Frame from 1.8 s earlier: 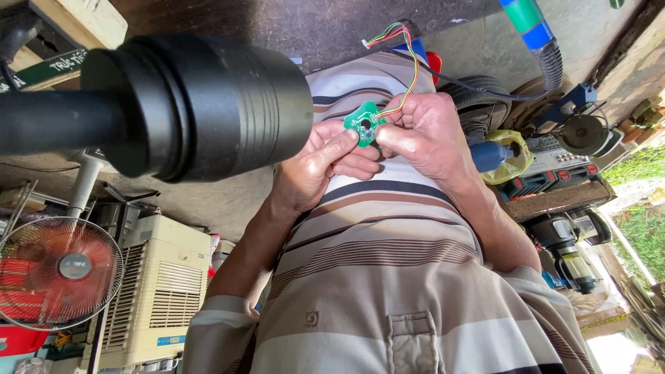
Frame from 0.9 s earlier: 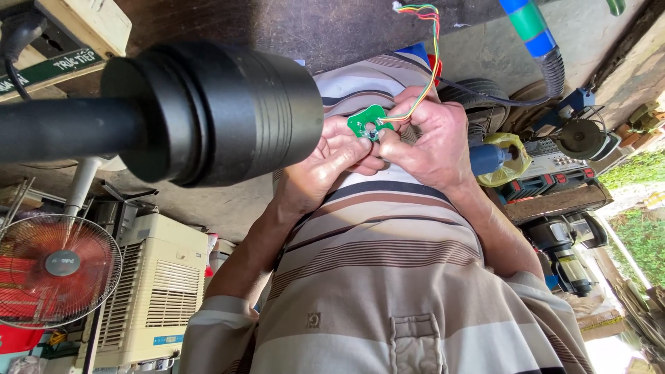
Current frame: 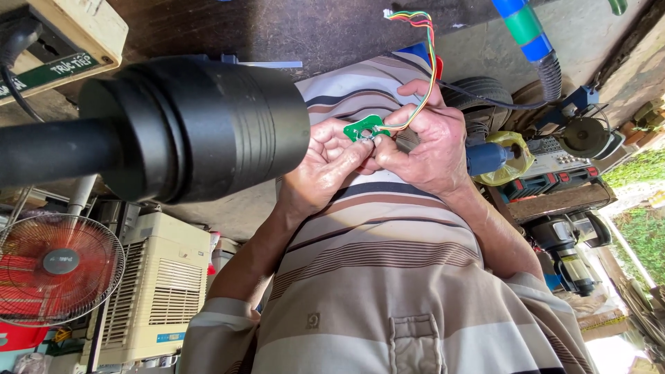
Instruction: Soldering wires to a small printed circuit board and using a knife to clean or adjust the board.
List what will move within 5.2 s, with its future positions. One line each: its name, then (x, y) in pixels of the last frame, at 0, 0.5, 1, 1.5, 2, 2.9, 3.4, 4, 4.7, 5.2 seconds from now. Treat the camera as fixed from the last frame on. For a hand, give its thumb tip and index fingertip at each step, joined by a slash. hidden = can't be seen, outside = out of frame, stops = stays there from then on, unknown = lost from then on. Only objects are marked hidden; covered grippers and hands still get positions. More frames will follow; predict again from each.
small green circuit board with colored wires: (366, 130) (360, 126) (365, 139) (365, 151) (368, 144) (365, 120) (362, 120) (360, 116) stops
left hand: (369, 145)/(368, 136) (365, 142)/(361, 136) (349, 144)/(358, 133) (359, 151)/(363, 141) (340, 141)/(359, 145) (365, 140)/(354, 127) (364, 138)/(362, 124) (358, 134)/(361, 125) (352, 131)/(367, 144) (344, 129)/(354, 139)
right hand: (385, 138)/(389, 136) (377, 134)/(382, 131) (374, 137)/(367, 129) (376, 137)/(363, 136) (371, 135)/(367, 131) (375, 129)/(389, 127) (372, 128)/(387, 125) (371, 127)/(383, 128) (380, 123)/(376, 137) (433, 111)/(423, 119)

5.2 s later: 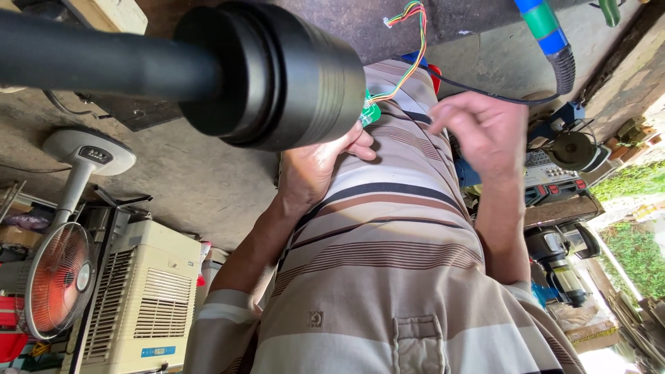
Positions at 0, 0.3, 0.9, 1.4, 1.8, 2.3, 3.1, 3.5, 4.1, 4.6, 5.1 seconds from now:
small green circuit board with colored wires: (369, 110) (366, 115) (348, 120) (361, 135) (345, 125) (343, 108) (352, 80) hidden hidden hidden hidden
blue and green soldering iron: (532, 7) (532, 7) outside (466, 44) (465, 35) (479, 20) (479, 31) (476, 40) (468, 49) (475, 42) (475, 47)
left hand: (358, 123)/(366, 134) (356, 128)/(362, 144) (341, 132)/(345, 135) (355, 150)/(354, 153) (338, 143)/(327, 150) (340, 124)/(342, 125) (342, 92)/(348, 107) (337, 84)/(347, 101) (326, 60)/(338, 84) (341, 88)/(325, 78) (336, 89)/(340, 86)
right hand: (442, 109)/(433, 118) (541, 41)/outside (567, 4)/outside (466, 38)/(468, 24) (442, 36)/(452, 16) outside/(469, 1) (467, 24)/(472, 14) (471, 27)/(468, 20) (455, 35)/(463, 26) (472, 27)/(469, 27) (472, 31)/(469, 29)

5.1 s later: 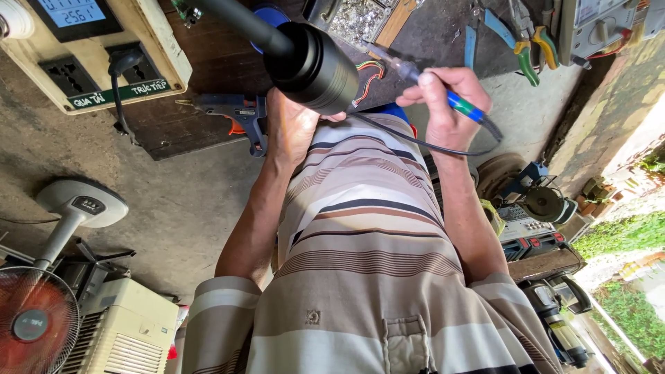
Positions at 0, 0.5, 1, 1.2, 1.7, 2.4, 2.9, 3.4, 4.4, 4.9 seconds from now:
blue and green soldering iron: (429, 85) (430, 127) (425, 131) (425, 131) (428, 133) (423, 133) (426, 134) (427, 133) (432, 135) (432, 136)
left hand: (332, 116)/(335, 112) (338, 98)/(344, 107) (341, 102)/(345, 104) (342, 103)/(345, 106) (345, 100)/(351, 110) (345, 98)/(348, 103) (346, 99)/(351, 108) (348, 98)/(352, 108) (353, 98)/(361, 113) (353, 97)/(361, 112)
right hand: (425, 74)/(424, 75) (431, 123)/(432, 117) (426, 128)/(426, 121) (424, 127)/(425, 119) (428, 129)/(429, 122) (421, 133)/(425, 125) (421, 134)/(425, 126) (423, 133)/(427, 125) (428, 136)/(430, 128) (428, 134)/(433, 128)

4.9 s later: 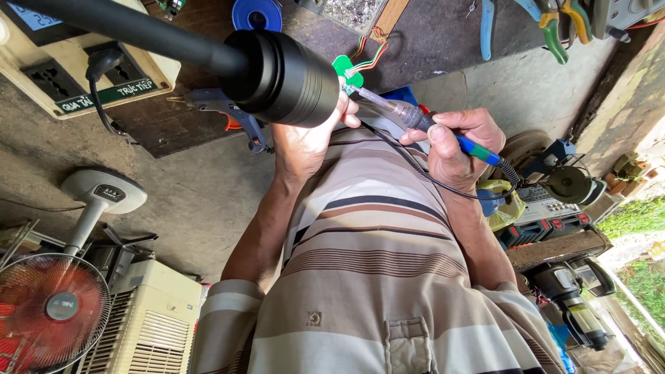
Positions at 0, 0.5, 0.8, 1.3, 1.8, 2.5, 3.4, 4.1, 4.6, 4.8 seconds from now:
small green circuit board with colored wires: (347, 75) (347, 78) (352, 97) (369, 170) (361, 159) (352, 146) (359, 137) (383, 150) (385, 133) (381, 142)
blue and green soldering iron: (437, 132) (474, 136) (515, 137) (521, 108) (522, 111) (466, 29) (474, 19) stops
left hand: (347, 93)/(356, 109) (345, 98)/(353, 118) (348, 112)/(346, 110) (372, 190)/(371, 202) (388, 373)/(398, 367) (354, 161)/(349, 165) (356, 153)/(352, 159) (374, 163)/(378, 159) (370, 139)/(374, 128) (364, 143)/(367, 134)
right hand: (433, 129)/(438, 122) (470, 138)/(479, 126) (524, 138)/(526, 130) (525, 110)/(534, 111) (527, 115)/(535, 110) outside (466, 163)/(469, 157) (384, 157)/(391, 132) (377, 160)/(403, 121) (398, 144)/(402, 118)

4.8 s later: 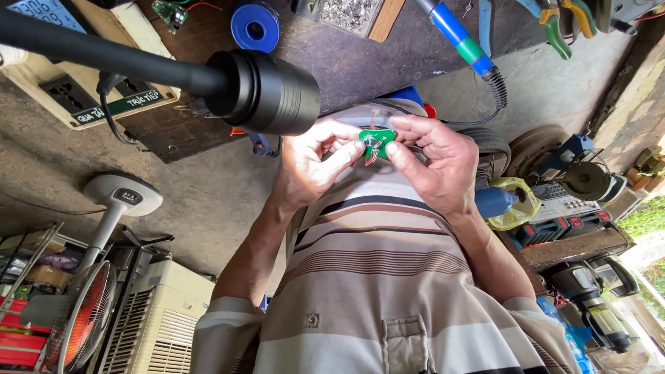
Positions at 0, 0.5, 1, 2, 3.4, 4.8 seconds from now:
small green circuit board with colored wires: (376, 143) (380, 143) (377, 149) (376, 175) (376, 171) (371, 170)
left hand: (360, 145)/(362, 136) (366, 150)/(371, 135) (361, 151)/(367, 147) (364, 181)/(368, 176) (370, 174)/(370, 172) (374, 183)/(374, 172)
right hand: (392, 145)/(395, 120) (390, 148)/(395, 127) (376, 156)/(385, 139) (377, 176)/(393, 174) (374, 164)/(393, 182) (380, 173)/(393, 186)

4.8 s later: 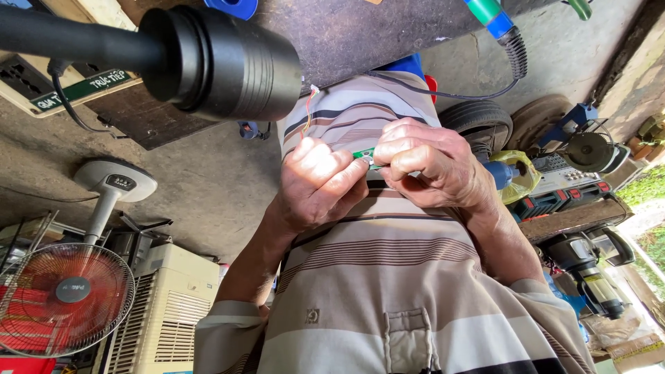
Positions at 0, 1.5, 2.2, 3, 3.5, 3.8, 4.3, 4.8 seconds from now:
small green circuit board with colored wires: (367, 159) (361, 153) (364, 155) (362, 150) (357, 139) (357, 138) (345, 134) hidden
left hand: (371, 172)/(370, 161) (354, 151)/(352, 153) (363, 170)/(362, 162) (352, 180)/(361, 170) (357, 177)/(361, 164) (345, 168)/(349, 164) (340, 141)/(341, 124) (326, 124)/(313, 109)
right hand: (377, 163)/(391, 178) (372, 152)/(387, 127) (375, 150)/(380, 164) (382, 151)/(396, 141) (376, 148)/(378, 130) (374, 145)/(378, 126) (368, 134)/(364, 125) (444, 52)/outside

